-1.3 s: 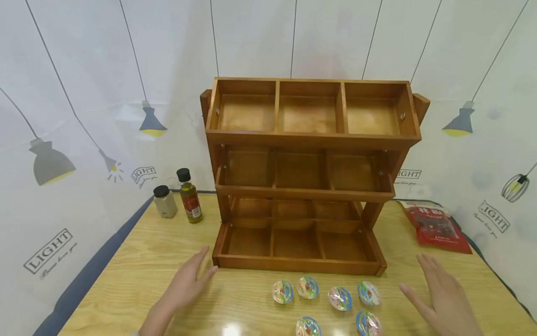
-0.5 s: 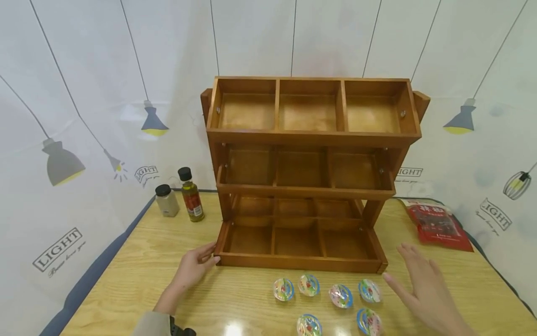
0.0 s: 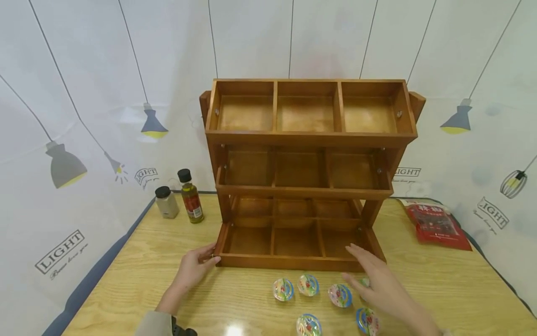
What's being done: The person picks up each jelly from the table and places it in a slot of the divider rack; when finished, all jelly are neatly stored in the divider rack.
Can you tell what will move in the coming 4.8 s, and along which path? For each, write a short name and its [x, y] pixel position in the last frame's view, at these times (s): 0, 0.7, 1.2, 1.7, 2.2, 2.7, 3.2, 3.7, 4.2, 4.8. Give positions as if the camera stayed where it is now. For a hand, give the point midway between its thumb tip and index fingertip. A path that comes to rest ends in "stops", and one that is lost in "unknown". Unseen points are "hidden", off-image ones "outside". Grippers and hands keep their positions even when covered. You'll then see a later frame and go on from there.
jelly cup with colorful lid: [283, 289] [283, 289] [282, 289] [279, 281] [271, 246] [256, 227] [244, 230] stops
right hand: [340, 256] [285, 285] [281, 287] [279, 280] [271, 247] [256, 227] [244, 229] [242, 227] [246, 228] [279, 249]

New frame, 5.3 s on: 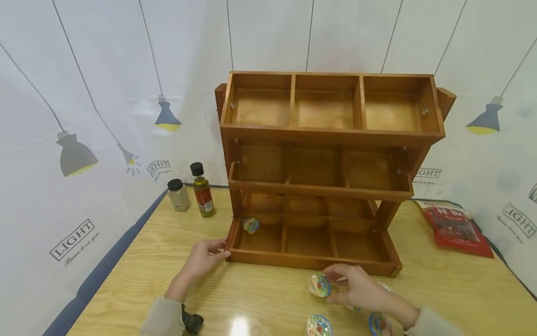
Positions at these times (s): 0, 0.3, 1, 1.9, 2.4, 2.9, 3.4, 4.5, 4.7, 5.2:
jelly cup with colorful lid: [320, 286] [319, 285] [319, 286] [286, 244] [267, 236] [261, 240] stops
right hand: [322, 281] [318, 281] [315, 282] [285, 242] [265, 234] [262, 238] [267, 244] [321, 237] [341, 260] [355, 284]

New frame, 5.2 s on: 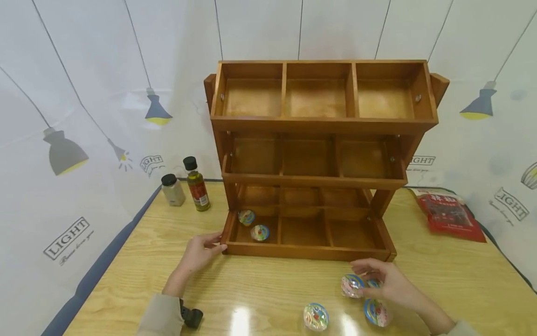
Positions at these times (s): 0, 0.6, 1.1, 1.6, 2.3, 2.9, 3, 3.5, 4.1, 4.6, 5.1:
jelly cup with pink and blue lid: [352, 286] [354, 287] [353, 273] [333, 243] [300, 222] [292, 219] stops
right hand: [351, 273] [347, 280] [346, 268] [328, 240] [297, 218] [290, 217] [291, 217] [293, 217] [327, 231] [338, 276] [321, 303]

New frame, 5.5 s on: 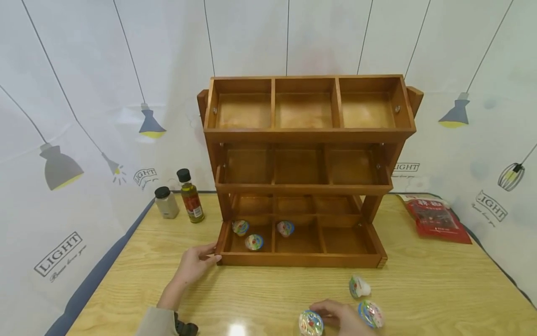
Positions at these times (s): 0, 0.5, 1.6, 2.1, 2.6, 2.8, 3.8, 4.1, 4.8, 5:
jelly cup with colorful lid: [310, 324] [310, 326] [312, 245] [307, 238] [303, 242] [303, 242] [297, 240] [297, 240] [306, 238] [305, 238]
right hand: [311, 314] [308, 319] [309, 244] [305, 234] [302, 240] [302, 240] [290, 235] [293, 235] [303, 240] [302, 239]

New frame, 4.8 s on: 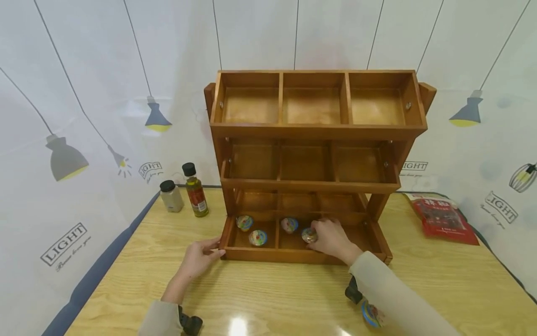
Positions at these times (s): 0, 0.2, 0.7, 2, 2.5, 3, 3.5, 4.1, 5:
white jelly cup with colorful lid: hidden hidden hidden [365, 286] [366, 259] [342, 225] [335, 224] stops
right hand: [307, 237] [306, 236] [308, 239] [357, 283] [359, 252] [336, 224] [331, 222] [333, 223] [365, 253]

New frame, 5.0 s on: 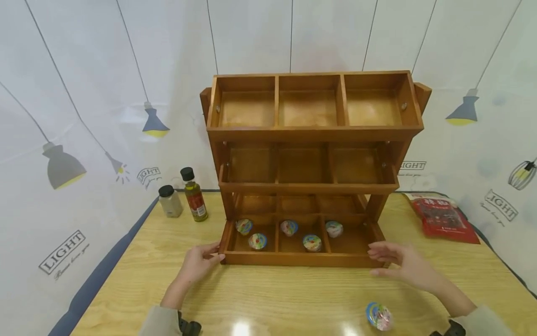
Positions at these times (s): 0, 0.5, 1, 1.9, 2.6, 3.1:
jelly cup with pink and blue lid: [378, 315] [379, 316] [378, 316] [358, 235] [350, 240] [351, 241]
right hand: [365, 254] [374, 306] [371, 306] [352, 233] stops

